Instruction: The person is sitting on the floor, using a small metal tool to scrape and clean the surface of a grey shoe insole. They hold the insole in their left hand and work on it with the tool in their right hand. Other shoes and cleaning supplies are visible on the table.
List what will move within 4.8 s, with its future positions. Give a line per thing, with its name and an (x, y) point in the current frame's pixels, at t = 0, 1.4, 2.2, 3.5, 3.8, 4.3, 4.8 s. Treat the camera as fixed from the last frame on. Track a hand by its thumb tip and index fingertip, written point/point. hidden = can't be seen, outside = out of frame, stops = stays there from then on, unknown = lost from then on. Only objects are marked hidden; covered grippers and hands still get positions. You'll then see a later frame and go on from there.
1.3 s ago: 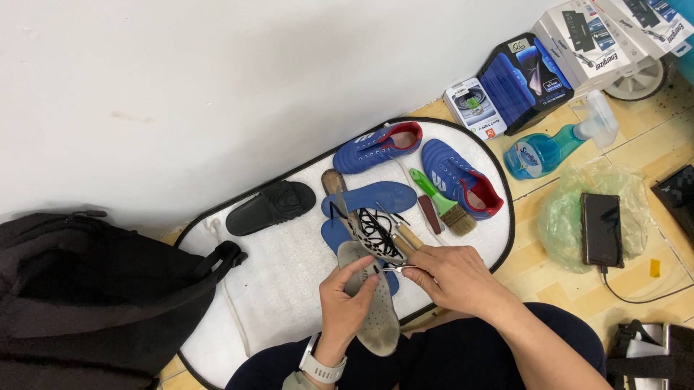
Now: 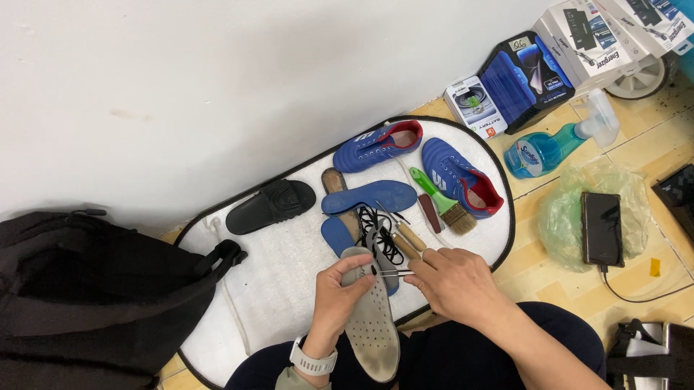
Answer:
grey perforated shoe insole: (369, 312) (374, 309) (372, 293) (369, 300) stops
left hand: (372, 281)/(372, 259) (383, 285)/(381, 262) (383, 284)/(384, 267) (380, 286)/(380, 264) (381, 285)/(382, 268) (381, 286)/(382, 269) (379, 284)/(377, 263)

